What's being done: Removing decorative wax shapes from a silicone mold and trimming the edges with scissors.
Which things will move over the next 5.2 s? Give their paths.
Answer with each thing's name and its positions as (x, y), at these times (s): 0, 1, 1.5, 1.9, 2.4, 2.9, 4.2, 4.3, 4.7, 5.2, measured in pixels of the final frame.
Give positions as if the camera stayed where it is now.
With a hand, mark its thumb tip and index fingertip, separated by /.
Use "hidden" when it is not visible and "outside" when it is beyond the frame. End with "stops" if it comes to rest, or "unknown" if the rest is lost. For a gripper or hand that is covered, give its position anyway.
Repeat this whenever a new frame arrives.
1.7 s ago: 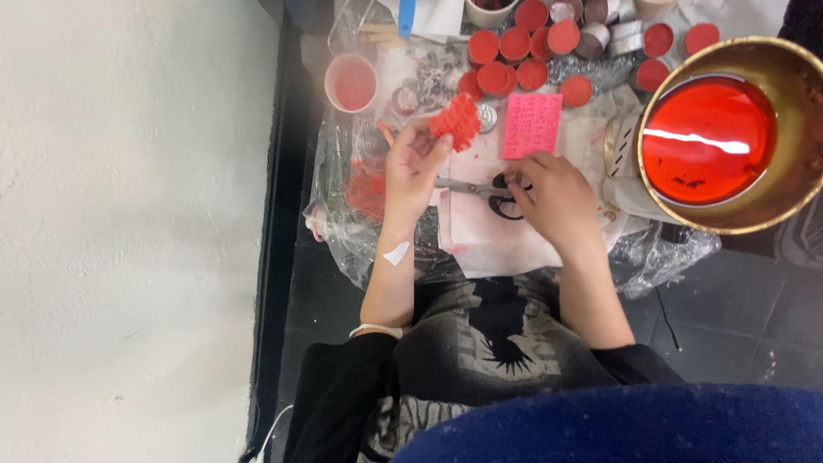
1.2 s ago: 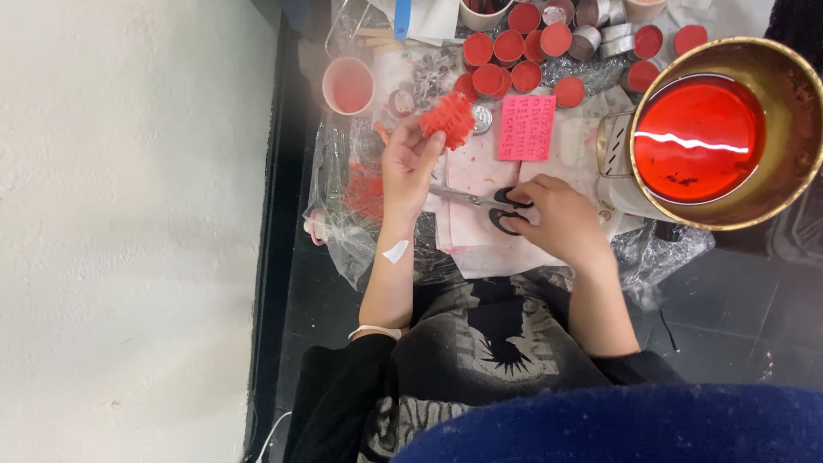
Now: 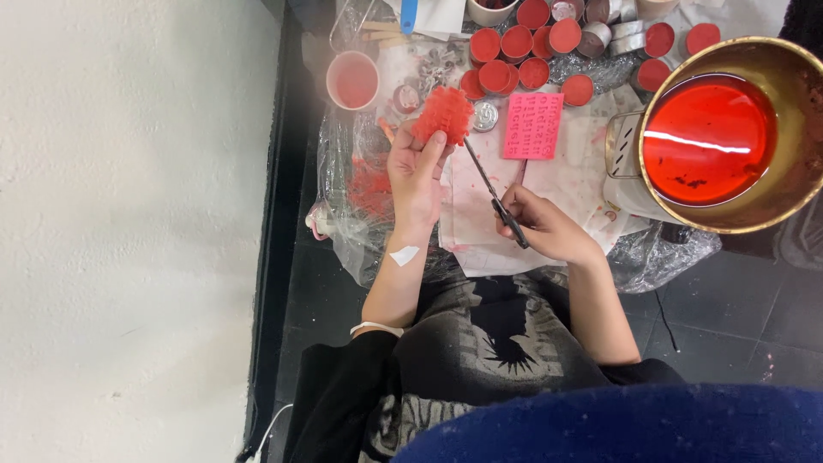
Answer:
red molded wax sheet: (442, 116) (447, 119) (453, 121) (458, 127) (463, 134) (472, 153) (466, 142) (454, 136) (429, 115) (444, 124)
black-handled scissors: (498, 202) (500, 204) (501, 204) (500, 203) (500, 206) (504, 214) (507, 210) (507, 208) (501, 160) (492, 189)
left hand: (439, 138)/(430, 120) (443, 141)/(432, 127) (447, 144)/(437, 128) (450, 145)/(440, 134) (450, 147)/(441, 137) (450, 155)/(450, 145) (450, 140)/(452, 136) (442, 132)/(444, 129) (417, 111)/(418, 107) (416, 119)/(415, 103)
right hand: (501, 231)/(507, 220) (505, 234)/(514, 225) (510, 230)/(518, 223) (508, 230)/(515, 223) (510, 231)/(516, 224) (515, 238)/(521, 232) (514, 236)/(526, 228) (514, 235)/(524, 229) (512, 190)/(527, 173) (499, 228)/(498, 215)

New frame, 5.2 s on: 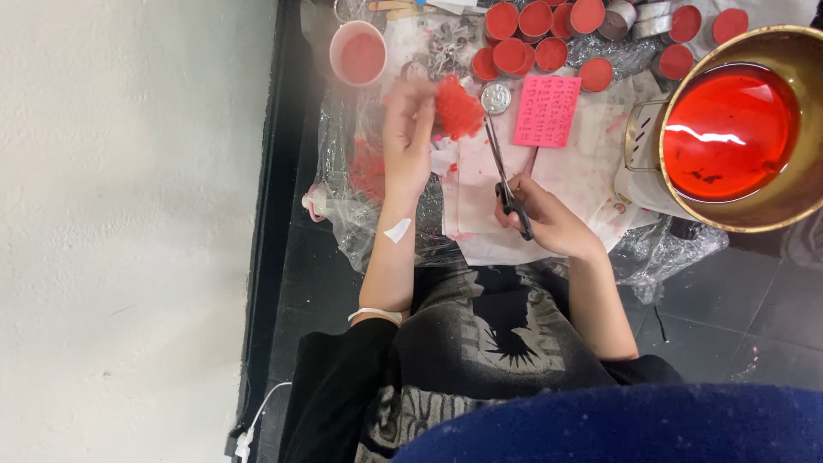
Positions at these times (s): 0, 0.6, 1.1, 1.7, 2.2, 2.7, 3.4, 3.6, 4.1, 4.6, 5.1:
red molded wax sheet: (457, 109) (448, 103) (430, 98) (437, 101) (438, 103) (437, 104) (433, 105) (433, 105) (438, 107) (444, 107) (466, 127)
black-handled scissors: (503, 180) (532, 171) (543, 158) (557, 149) stops
left hand: (427, 103)/(427, 86) (441, 113)/(447, 89) (425, 107)/(420, 88) (433, 112)/(427, 91) (436, 113)/(429, 98) (434, 114)/(428, 101) (432, 113)/(418, 76) (432, 110)/(414, 72) (436, 113)/(428, 93) (441, 114)/(432, 95) (471, 142)/(480, 118)
right hand: (509, 220)/(507, 207) (537, 227)/(509, 191) (551, 189)/(584, 162) (507, 149)/(513, 121) (486, 143)/(491, 139) (481, 139)/(489, 133) (486, 175)/(490, 168) (501, 173)/(507, 165) (712, 134)/(723, 136) (689, 164)/(707, 148) (547, 199)/(551, 194)

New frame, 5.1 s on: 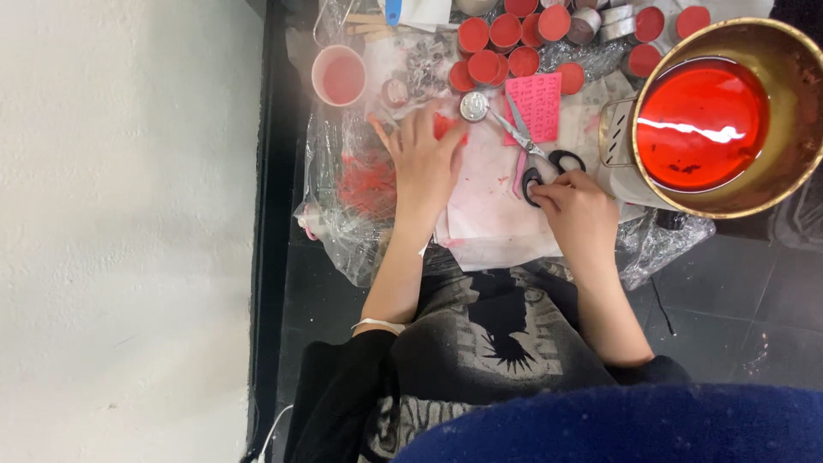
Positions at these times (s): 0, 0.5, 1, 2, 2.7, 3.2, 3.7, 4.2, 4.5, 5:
left hand: (452, 143)/(458, 119) (503, 183)/(503, 182) (512, 154)/(506, 146) (663, 136)/(671, 115) (471, 139)/(475, 128) (471, 176)/(465, 174) (487, 186)/(483, 183) (495, 184)/(489, 182) (494, 162)/(488, 156) (684, 126)/(703, 108)
right hand: (533, 194)/(536, 188) (537, 192)/(542, 190) (536, 179)/(539, 173) (702, 150)/(706, 131) (503, 197)/(503, 188) (504, 192)/(511, 193) (536, 165)/(541, 163) (539, 137)/(543, 135) (539, 146)/(540, 140) (715, 149)/(714, 140)

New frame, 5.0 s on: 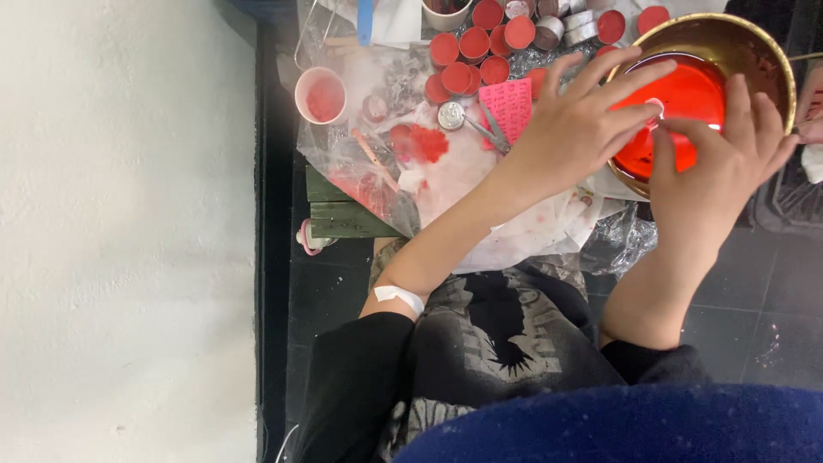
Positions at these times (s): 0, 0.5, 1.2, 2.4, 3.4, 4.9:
red molded wax sheet: (428, 144) (428, 144) (428, 144) (425, 143) (397, 129) (383, 122)
left hand: (640, 125)/(654, 108) (535, 127)/(537, 120) (549, 140)/(549, 137) (427, 127)/(418, 98) (394, 132)/(385, 122) (375, 119)/(364, 110)
right hand: (675, 145)/(674, 137) (676, 146)/(677, 135) (670, 151)/(676, 139) (507, 182)/(508, 174) (438, 131)/(445, 132) (419, 158)/(421, 155)

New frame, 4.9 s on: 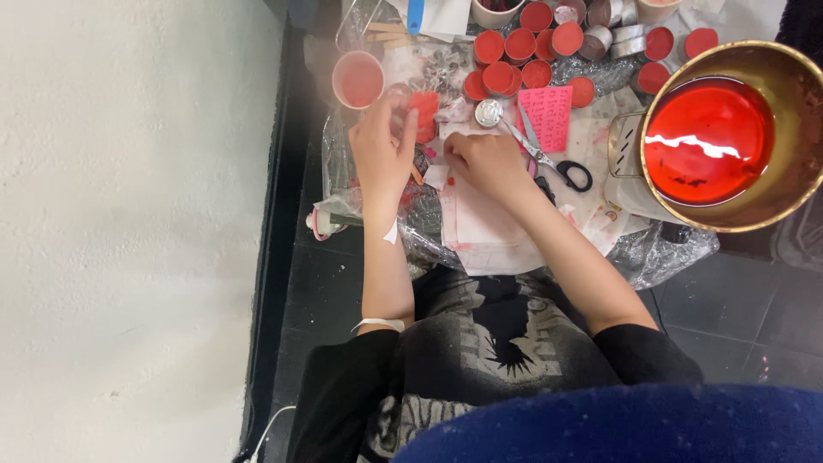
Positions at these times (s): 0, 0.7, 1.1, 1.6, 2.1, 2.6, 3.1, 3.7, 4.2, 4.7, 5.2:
red molded wax sheet: (423, 116) (424, 116) (447, 121) (486, 123) (499, 140) (501, 157) (498, 134) (502, 139) stops
left hand: (415, 112)/(404, 102) (418, 115)/(408, 106) (436, 120)/(427, 104) (470, 132)/(466, 116) (492, 153)/(480, 110) (489, 155)/(485, 125) (485, 147)/(474, 139) (507, 162)/(493, 137) (507, 161)/(488, 141) (503, 162)/(487, 139) (501, 162)/(486, 135)
right hand: (449, 155)/(452, 153) (463, 169)/(467, 162) (764, 173)/(752, 146) (522, 170)/(522, 150) (515, 159)/(512, 151) (525, 155)/(522, 140) (506, 165)/(509, 155) (517, 164)/(516, 158) (516, 165)/(517, 158) (513, 166)/(519, 158) (512, 171)/(521, 163)

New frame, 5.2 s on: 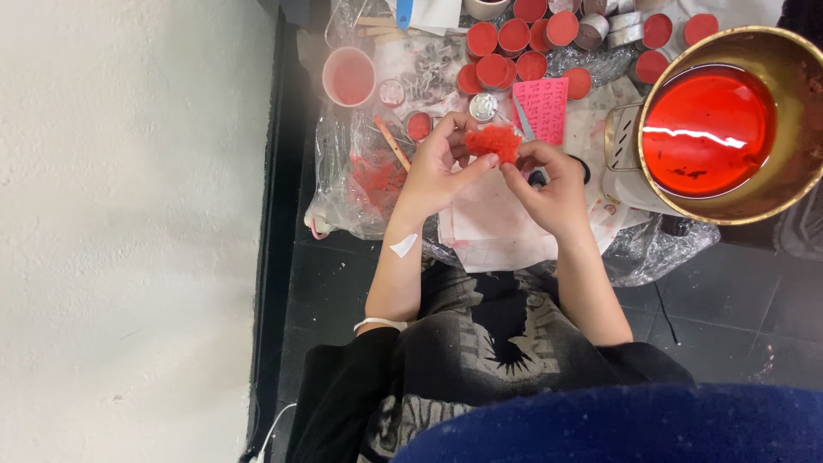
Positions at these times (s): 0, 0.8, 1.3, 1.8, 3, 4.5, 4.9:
red molded wax sheet: (492, 143) (467, 126) (463, 130) (463, 130) (477, 145) (466, 144) (454, 134)
left hand: (493, 160)/(477, 133) (470, 144)/(455, 118) (486, 164)/(488, 131) (498, 178)/(505, 149) (476, 158)/(462, 103) (471, 154)/(467, 124) (466, 146)/(444, 115)
right hand: (505, 168)/(514, 160) (506, 170)/(508, 163) (515, 166)/(508, 161) (515, 165)/(503, 166) (498, 156)/(503, 127) (531, 148)/(533, 134) (541, 187)/(548, 152)

